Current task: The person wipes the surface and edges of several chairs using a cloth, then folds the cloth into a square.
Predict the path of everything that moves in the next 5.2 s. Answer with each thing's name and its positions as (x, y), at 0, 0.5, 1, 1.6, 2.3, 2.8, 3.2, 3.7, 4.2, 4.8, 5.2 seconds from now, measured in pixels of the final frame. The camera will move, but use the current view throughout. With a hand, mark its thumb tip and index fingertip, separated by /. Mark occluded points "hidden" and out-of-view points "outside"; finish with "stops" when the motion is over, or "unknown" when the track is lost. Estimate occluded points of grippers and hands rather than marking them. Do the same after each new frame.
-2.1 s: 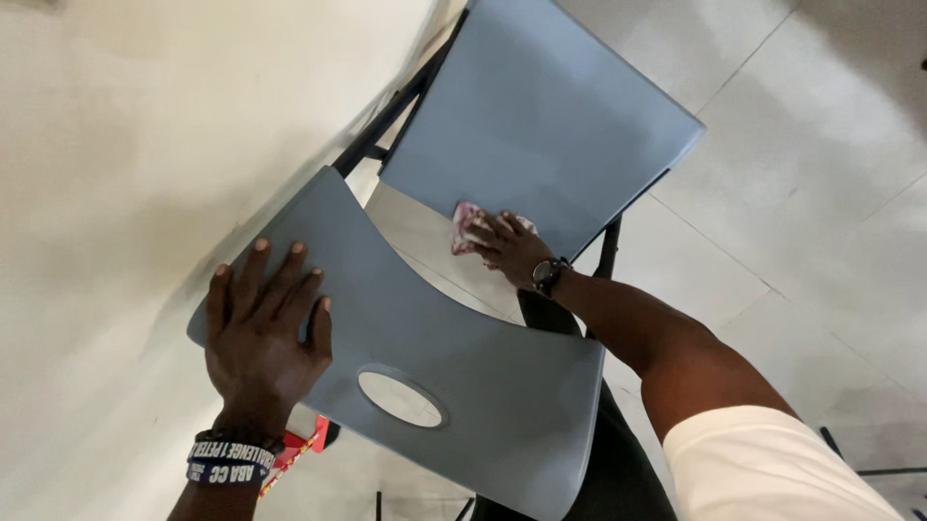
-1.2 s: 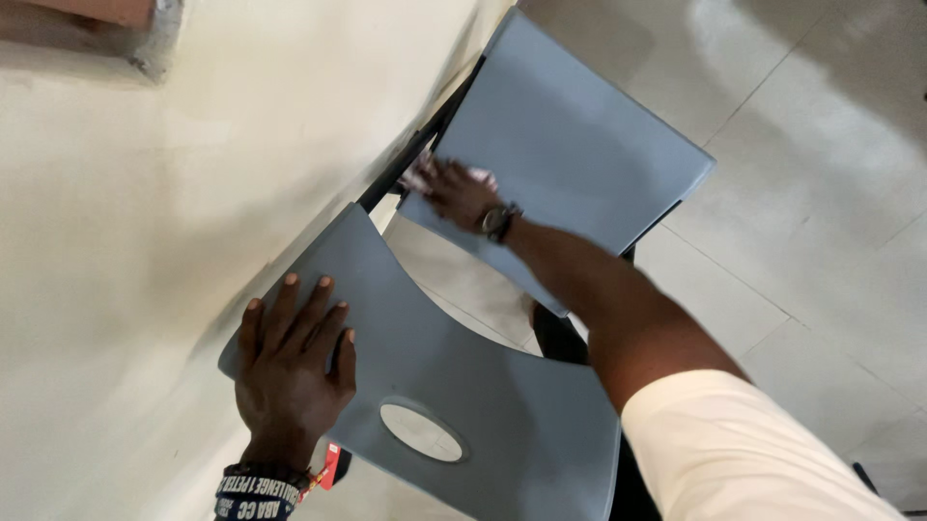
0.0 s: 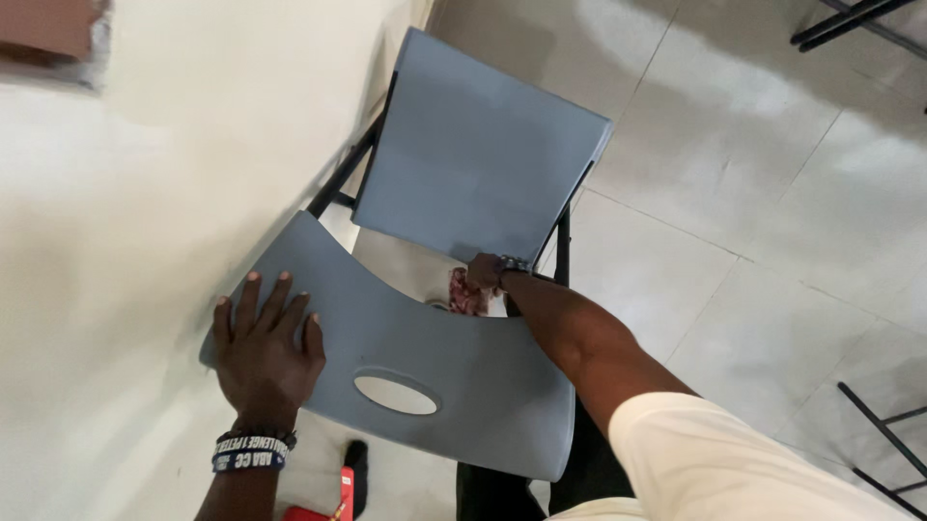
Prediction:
pink floral cloth: (466, 291) (510, 360) (559, 499) outside outside outside outside outside outside outside outside
gray-blue folding chair: hidden hidden outside outside outside outside outside outside outside (866, 366) (830, 334)
left hand: (311, 318)/(302, 300) (312, 324)/(304, 306) (447, 338)/(448, 313) outside outside outside outside outside outside outside outside
right hand: (467, 275)/(480, 275) (525, 379)/(518, 350) (581, 518)/(587, 487) outside outside outside outside outside outside outside outside

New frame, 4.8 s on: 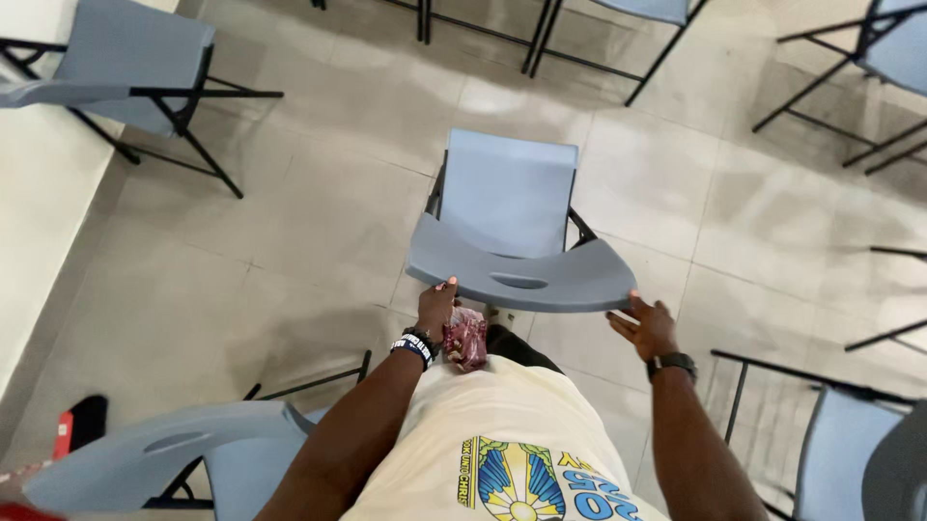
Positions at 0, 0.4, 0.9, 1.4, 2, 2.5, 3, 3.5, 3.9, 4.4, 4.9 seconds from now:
pink floral cloth: (465, 337) (434, 291) (353, 225) (210, 206) (181, 203) (159, 180) (366, 94) (605, 168) (745, 208) outside outside
gray-blue folding chair: (510, 224) (481, 205) (367, 137) (250, 121) (227, 117) (211, 100) (482, 181) stops
left hand: (457, 277)/(459, 291) (406, 243)/(406, 254) (334, 179)/(325, 188) (169, 157)/(175, 178) (149, 152)/(155, 169) (115, 139)/(93, 149) (348, 76)/(354, 59) (588, 140)/(602, 135) (734, 166)/(741, 170) outside outside
right hand: (636, 292)/(644, 301) (556, 251)/(572, 241) (411, 164)/(429, 168) (253, 149)/(285, 156) (240, 148)/(273, 149) (261, 151)/(287, 158) (368, 114)/(397, 87) (642, 193)/(642, 194) (783, 261)/(794, 262) outside outside

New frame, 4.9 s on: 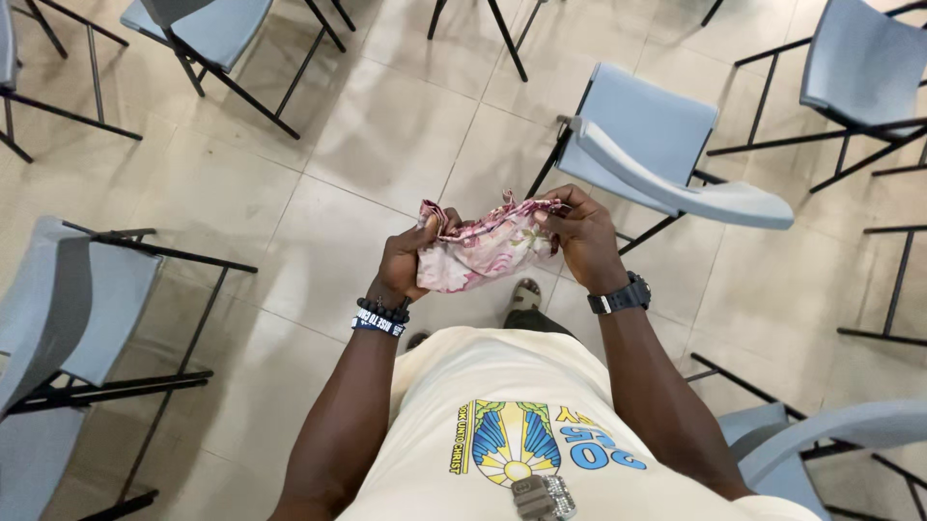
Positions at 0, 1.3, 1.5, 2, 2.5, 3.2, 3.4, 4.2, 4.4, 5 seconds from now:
pink floral cloth: (485, 245) (568, 312) (596, 327) (642, 257) (690, 205) (658, 207) (603, 217) (513, 381) (484, 443) outside
gray-blue folding chair: (647, 148) (647, 148) (647, 148) (647, 148) (647, 148) (647, 148) (637, 134) (567, 155) (491, 205) (353, 402)
left hand: (429, 212)/(449, 225) (498, 297)/(531, 274) (534, 309)/(557, 290) (621, 261)/(606, 239) (656, 212)/(659, 185) (631, 221)/(645, 197) (589, 219)/(583, 213) (496, 396)/(494, 388) (471, 463)/(468, 452) outside
right hand: (539, 215)/(543, 203) (587, 295)/(577, 296) (593, 289)/(580, 292) (662, 237)/(639, 222) (702, 176)/(682, 161) (661, 172)/(659, 184) (647, 176)/(652, 158) (569, 242)/(575, 243) (524, 313)/(522, 296) (425, 516)/(418, 501)

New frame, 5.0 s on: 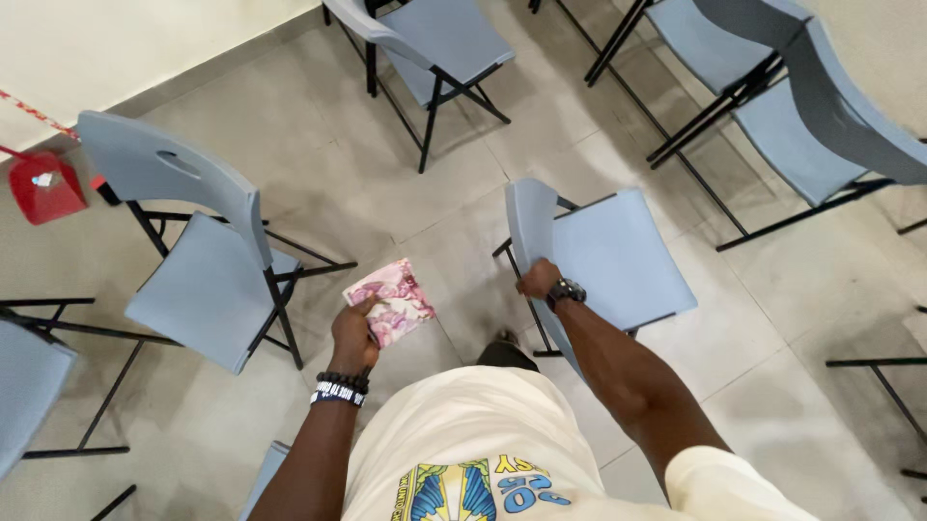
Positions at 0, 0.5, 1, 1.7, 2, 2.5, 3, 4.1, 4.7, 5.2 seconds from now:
pink floral cloth: (391, 301) (362, 243) (354, 140) (348, 77) (427, 76) (436, 126) (419, 50) (493, 169) (425, 52) (516, 187)
gray-blue folding chair: (594, 268) (524, 171) (507, 139) (502, 143) stops
left hand: (371, 295)/(377, 289) (343, 236)/(350, 230) (338, 126)/(348, 129) (340, 60)/(349, 62) (396, 40)/(421, 72) (369, 95)/(378, 111) (347, 102)/(354, 116) (416, 105)/(405, 52) (418, 118)/(404, 59) (432, 101)/(414, 52)
right hand: (518, 286)/(529, 286) (448, 190)/(458, 186) (426, 133)/(438, 129) (394, 98)/(422, 96) (414, 77)/(431, 69) (406, 130)/(438, 118) (416, 38)/(417, 48) (481, 172)/(487, 173) (410, 54)/(410, 52) (504, 190)/(505, 192)

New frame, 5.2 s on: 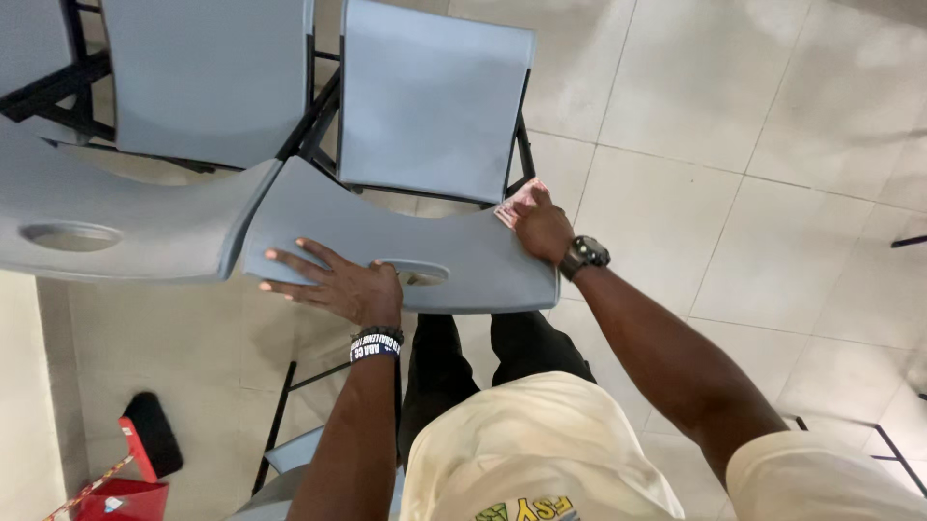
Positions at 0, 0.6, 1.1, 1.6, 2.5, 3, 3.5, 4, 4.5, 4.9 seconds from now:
pink floral cloth: (519, 204) (509, 156) (514, 188) (291, 150) (469, 56) (483, 16) (359, 88) (502, 126) (423, 173) (473, 138)
left hand: (380, 262)/(299, 246) (373, 251)/(357, 242) (371, 249)/(345, 231) (300, 187)/(259, 158) (320, 147)/(299, 115) (328, 148)/(304, 117) (326, 152)/(304, 118) (328, 148)/(305, 116) (325, 139)/(298, 117) (349, 189)/(331, 159)
right hand: (515, 224)/(511, 216) (512, 171)/(508, 171) (511, 201)/(513, 199) (288, 172)/(283, 157) (438, 87)/(458, 49) (464, 42)/outside (351, 128)/(350, 91) (483, 143)/(498, 119) (421, 188)/(419, 180) (476, 161)/(474, 156)

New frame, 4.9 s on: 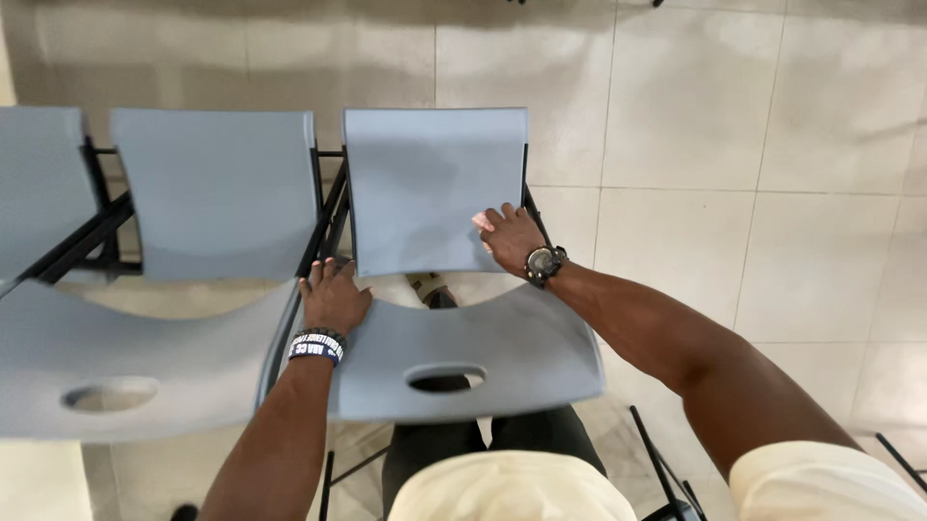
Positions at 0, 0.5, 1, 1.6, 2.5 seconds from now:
pink floral cloth: (484, 221) (508, 384) (513, 459) (465, 458) (453, 426)
left hand: (370, 292)/(349, 266) (475, 395)/(465, 374) (497, 436)/(501, 419) (428, 457)/(425, 455) (404, 415)/(401, 396)
right hand: (490, 244)/(487, 237) (542, 406)/(508, 398) (548, 490)/(537, 438) (488, 442)/(506, 428) (508, 411)/(510, 389)

